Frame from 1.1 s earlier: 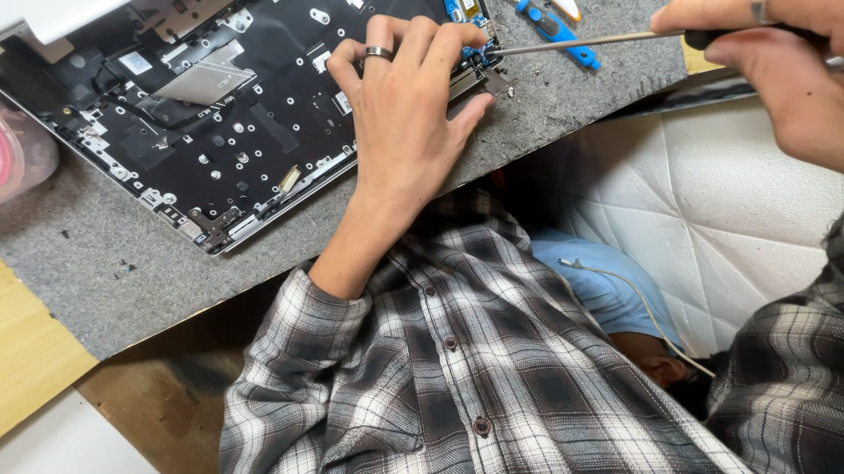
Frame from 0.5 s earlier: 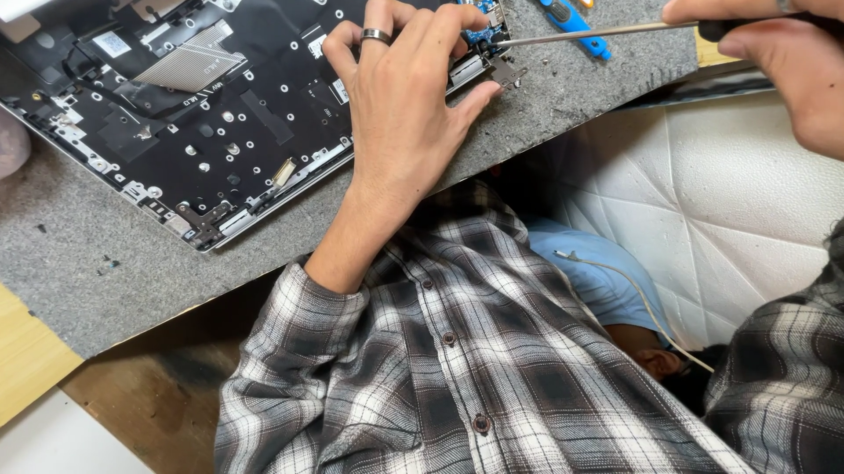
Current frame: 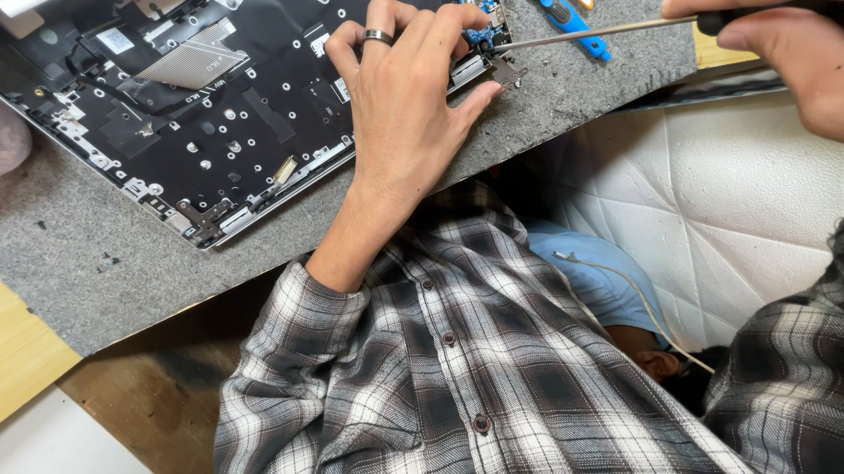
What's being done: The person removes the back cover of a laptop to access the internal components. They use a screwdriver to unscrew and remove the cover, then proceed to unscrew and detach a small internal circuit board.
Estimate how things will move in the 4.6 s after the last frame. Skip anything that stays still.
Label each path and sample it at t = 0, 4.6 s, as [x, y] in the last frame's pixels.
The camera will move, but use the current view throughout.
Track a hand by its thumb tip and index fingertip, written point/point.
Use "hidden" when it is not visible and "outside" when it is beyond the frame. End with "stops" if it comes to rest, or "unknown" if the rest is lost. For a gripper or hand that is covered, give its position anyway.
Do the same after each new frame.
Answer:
left hand: [498, 92]/[479, 26] [551, 71]/[559, 58]

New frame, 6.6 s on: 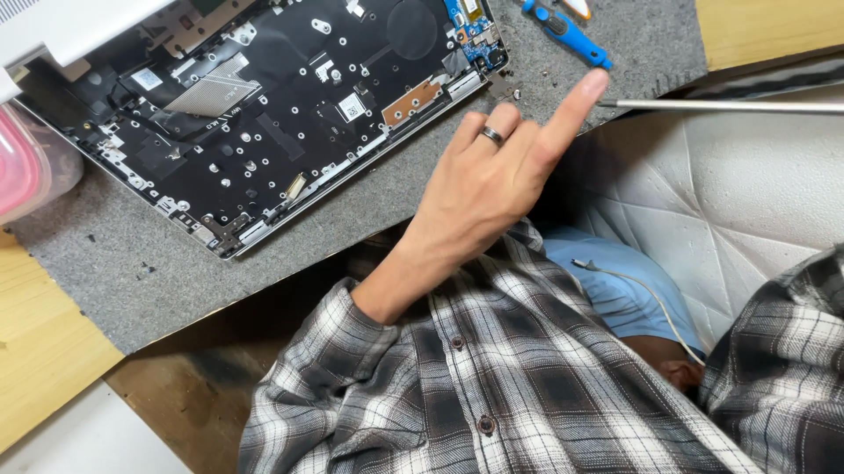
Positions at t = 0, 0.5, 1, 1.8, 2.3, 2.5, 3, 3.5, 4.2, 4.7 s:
long screwdriver with black handle: hidden hidden [651, 89] [531, 110] [540, 83] [522, 50] [493, 35] [510, 15] [510, 7] [512, 8]
left hand: [533, 116]/[588, 82] [526, 131]/[540, 135] [518, 115]/[491, 51] [477, 133]/[471, 119] [477, 135]/[473, 120] [476, 137]/[475, 121] [481, 138]/[479, 123] [474, 139]/[493, 84] [475, 130]/[490, 84] [479, 123]/[492, 74]

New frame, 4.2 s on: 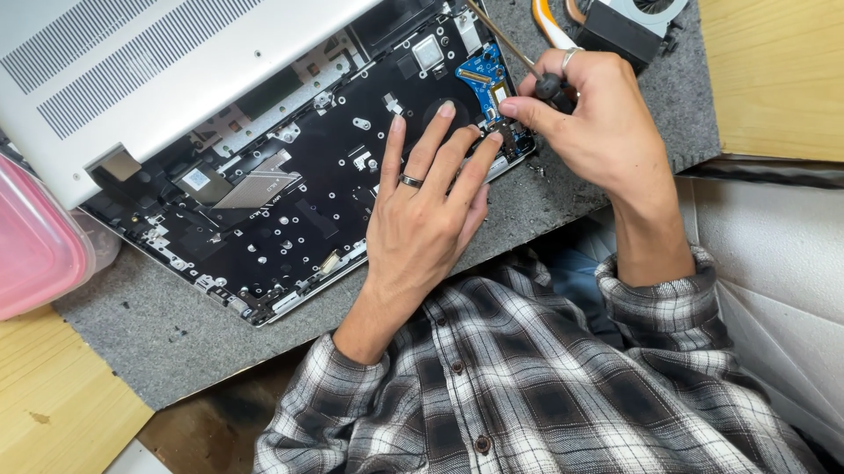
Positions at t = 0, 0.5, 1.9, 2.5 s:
long screwdriver with black handle: [516, 51] [518, 53] [449, 209] [443, 88]
left hand: [478, 175]/[496, 134] [483, 167]/[497, 125] [439, 163]/[460, 152] [438, 164]/[437, 132]
right hand: [501, 102]/[528, 104] [506, 114]/[522, 100] [492, 210]/[490, 201] [499, 106]/[501, 104]

